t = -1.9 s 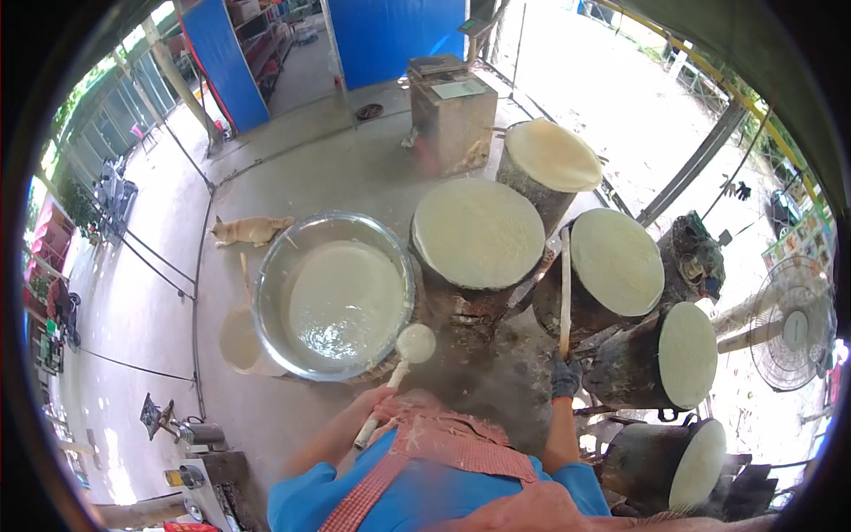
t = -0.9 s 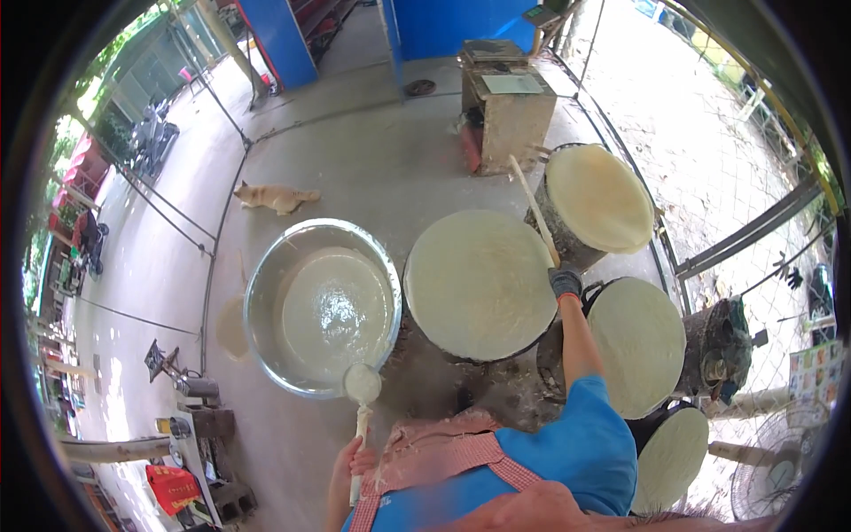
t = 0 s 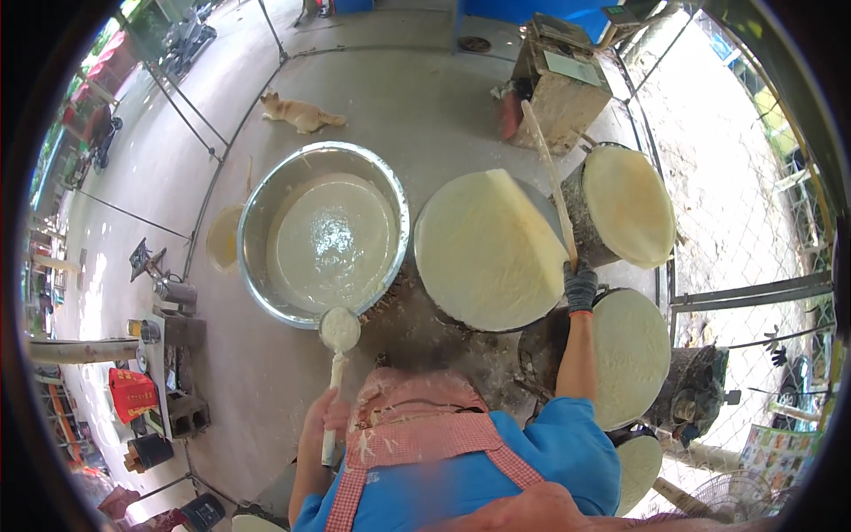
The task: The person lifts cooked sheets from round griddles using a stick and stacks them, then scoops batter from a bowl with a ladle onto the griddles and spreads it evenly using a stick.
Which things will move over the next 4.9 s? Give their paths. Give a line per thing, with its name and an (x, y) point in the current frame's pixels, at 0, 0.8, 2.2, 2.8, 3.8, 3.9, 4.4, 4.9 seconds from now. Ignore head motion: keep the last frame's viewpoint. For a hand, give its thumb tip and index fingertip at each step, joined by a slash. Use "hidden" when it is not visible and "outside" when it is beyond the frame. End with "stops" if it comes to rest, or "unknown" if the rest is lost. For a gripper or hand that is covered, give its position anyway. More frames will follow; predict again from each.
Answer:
metal ladle with pale handle: (336, 372) (333, 395) (322, 376) (333, 387) (344, 388) (346, 387) (339, 404) (319, 376)
long flat wooden stick: (553, 184) (491, 140) (571, 358) (584, 351) (595, 262) (621, 252) (581, 182) (460, 123)
left hand: (332, 389)/(341, 389) (333, 410)/(342, 400) (316, 387)/(326, 385) (326, 392)/(316, 406) (336, 405)/(350, 400) (337, 406)/(351, 401) (336, 415)/(342, 419) (317, 387)/(313, 403)
right hand: (567, 263)/(575, 264) (530, 186)/(535, 180) (546, 417)/(554, 421) (531, 393)/(534, 391) (544, 310)/(550, 306) (550, 314)/(558, 310) (575, 238)/(581, 237) (509, 175)/(510, 171)

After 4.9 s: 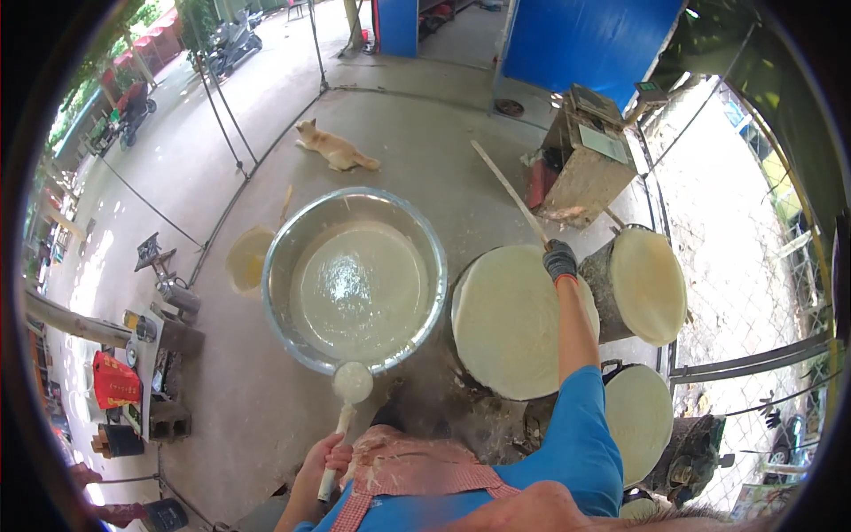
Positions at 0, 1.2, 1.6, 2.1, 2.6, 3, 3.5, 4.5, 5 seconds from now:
metal ladle with pale handle: (343, 423) (314, 359) (314, 357) (318, 365) (343, 417) (311, 412) (320, 405) (407, 399) (341, 359)
long flat wooden stick: (511, 193) (485, 208) (491, 195) (554, 231) (559, 227) (574, 220) (663, 247) (612, 298) (524, 247)
round thin cooked sheet: (520, 322) (521, 320) (519, 321) (529, 330) (528, 323) (536, 324) (575, 358) (657, 290) (648, 286)
left hand: (339, 433)/(333, 449) (310, 371)/(314, 370) (309, 370)/(313, 368) (311, 377)/(308, 390) (336, 434)/(348, 427) (302, 426)/(314, 423) (313, 413)/(302, 429) (396, 415)/(412, 412) (334, 373)/(344, 381)
right hand: (549, 250)/(550, 246) (525, 247)/(526, 245) (533, 249)/(533, 244) (578, 284)/(585, 276) (588, 291)/(596, 283) (612, 316)/(626, 309) (671, 329)/(676, 322) (625, 323)/(630, 319) (548, 318)/(554, 312)

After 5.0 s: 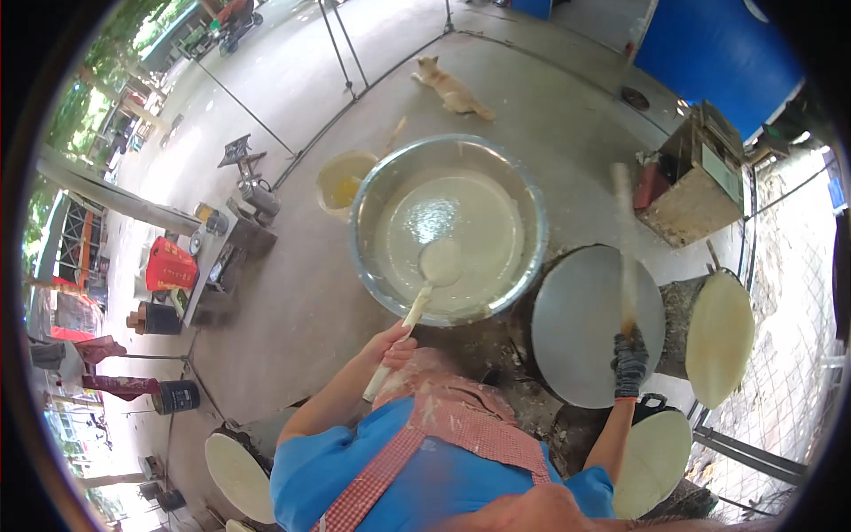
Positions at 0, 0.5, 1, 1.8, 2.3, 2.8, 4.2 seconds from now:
metal ladle with pale handle: (415, 311) (402, 276) (403, 254) (349, 214) (502, 347) (601, 297) (490, 298)
long flat wooden stick: (626, 253) (463, 292) (462, 298) (474, 309) (535, 397) (612, 378) (616, 349)
left hand: (404, 324)/(412, 335) (405, 284)/(413, 276) (408, 256)/(416, 255) (342, 237)/(330, 246) (501, 344)/(504, 358) (587, 305)/(603, 289) (456, 322)/(475, 296)
right hand: (625, 334)/(632, 329) (489, 328)/(502, 329) (471, 358)/(485, 355) (475, 383)/(483, 375) (505, 479)/(513, 473) (574, 427)/(585, 422) (601, 393)/(606, 385)

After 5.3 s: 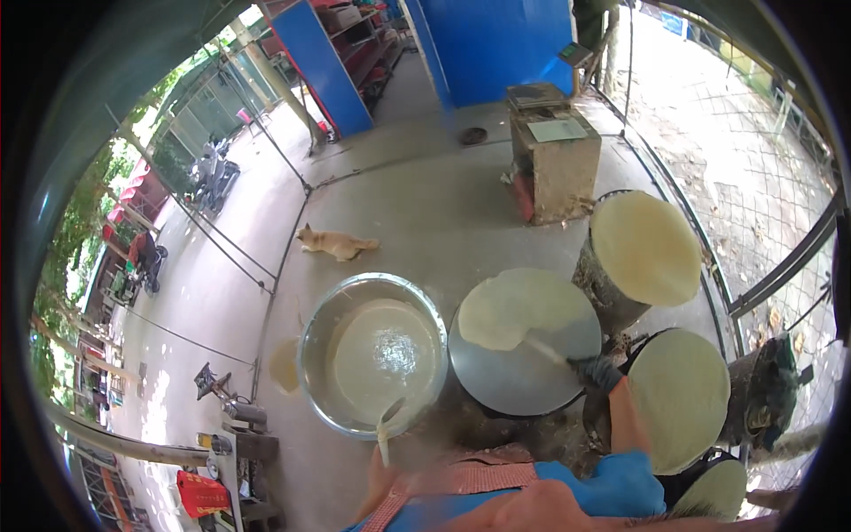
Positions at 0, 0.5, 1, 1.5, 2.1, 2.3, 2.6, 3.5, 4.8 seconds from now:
metal ladle with pale handle: (383, 434) (379, 447) (372, 457) (355, 445) (327, 468) (325, 465) (355, 465) (396, 466) (408, 396)
long flat wooden stick: (539, 347) (512, 309) (504, 331) (580, 416) (508, 394) (504, 400) (494, 393) (581, 345) (570, 366)
left hand: (391, 465)/(379, 443) (391, 477)/(378, 456) (382, 488)/(372, 469) (355, 476)/(348, 453) (327, 490)/(327, 467) (327, 490)/(329, 469) (350, 487)/(354, 468) (393, 482)/(386, 488) (407, 402)/(394, 413)
right hand: (567, 360)/(564, 356) (563, 328)/(561, 329) (564, 326)/(562, 325) (556, 462)/(562, 453) (502, 441)/(513, 434) (513, 446)/(516, 440) (509, 442)/(519, 432) (582, 393)/(587, 390) (568, 413)/(580, 410)

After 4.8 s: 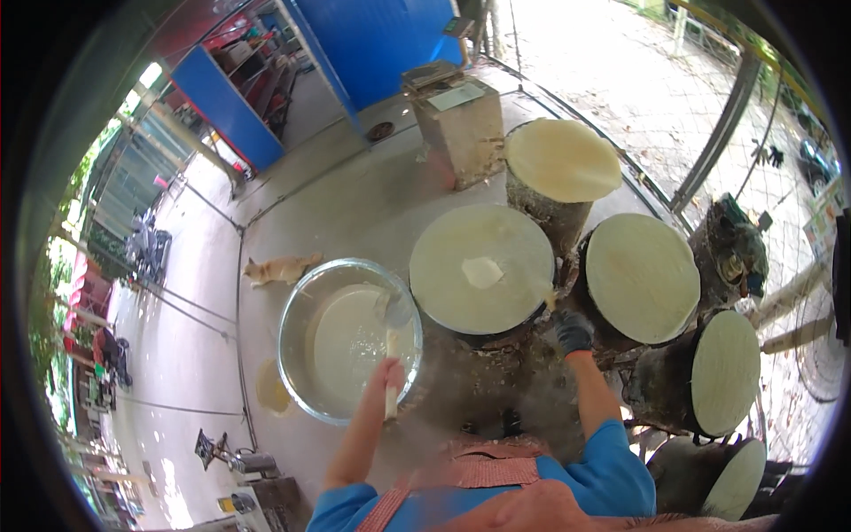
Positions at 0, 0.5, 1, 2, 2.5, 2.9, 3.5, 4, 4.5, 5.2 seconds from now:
metal ladle with pale handle: (394, 350) (441, 323) (447, 374) (521, 400) (485, 402) (445, 401) (468, 379) (472, 401) (409, 400) (366, 408)
long flat wooden stick: (532, 277) (497, 315) (512, 334) (699, 227) (699, 171) (690, 89) (512, 55) (486, 202) (435, 194) (390, 381)
round thin cooked sheet: (642, 277) (642, 277) (642, 277) (632, 281) (642, 271) (635, 214) (633, 104) (562, 163) stops
left hand: (394, 357)/(386, 371) (444, 329)/(441, 338) (448, 379)/(438, 400) (516, 412)/(527, 405) (479, 415)/(496, 407) (443, 413)/(443, 416) (464, 388)/(467, 403) (476, 412)/(481, 423) (414, 411)/(416, 396) (369, 400)/(367, 394)
right hand: (548, 319)/(558, 315) (522, 366)/(526, 353) (543, 395)/(551, 381) (693, 285)/(697, 286) (698, 254)/(704, 256) (683, 165)/(690, 170) (583, 81)/(584, 79) (543, 194)/(544, 190) (496, 219)/(500, 209) (421, 365)/(427, 357)

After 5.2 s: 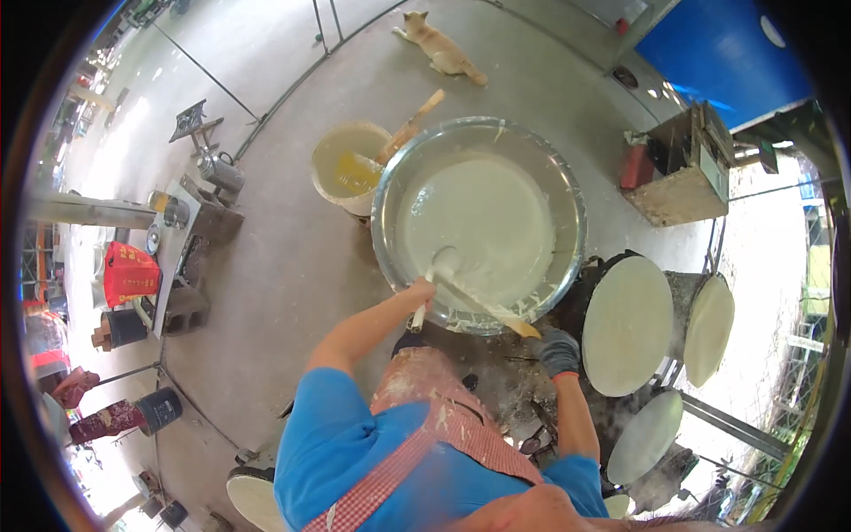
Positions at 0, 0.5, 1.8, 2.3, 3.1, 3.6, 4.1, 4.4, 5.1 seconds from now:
metal ladle with pale handle: (428, 285) (492, 276) (625, 471) (655, 443) (689, 412) (622, 413) (615, 409) (607, 412) (562, 407)
long flat wooden stick: (488, 306) (534, 304) (587, 480) (634, 491) (642, 467) (654, 445) (645, 466) (645, 466) (645, 446)
left hand: (442, 286)/(442, 274) (501, 289)/(500, 278) (620, 465)/(615, 478) (646, 447)/(659, 440) (668, 413)/(687, 412) (602, 419)/(619, 408) (593, 417)/(612, 404) (583, 423)/(605, 409) (538, 429)/(550, 406)
right hand: (533, 337)/(540, 332) (538, 376)/(552, 375) (533, 524)/(528, 523) (605, 507)/(605, 504) (613, 479)/(612, 473) (624, 473)/(625, 468) (622, 475)/(622, 471) (629, 478)/(628, 473) (632, 476)/(630, 473)

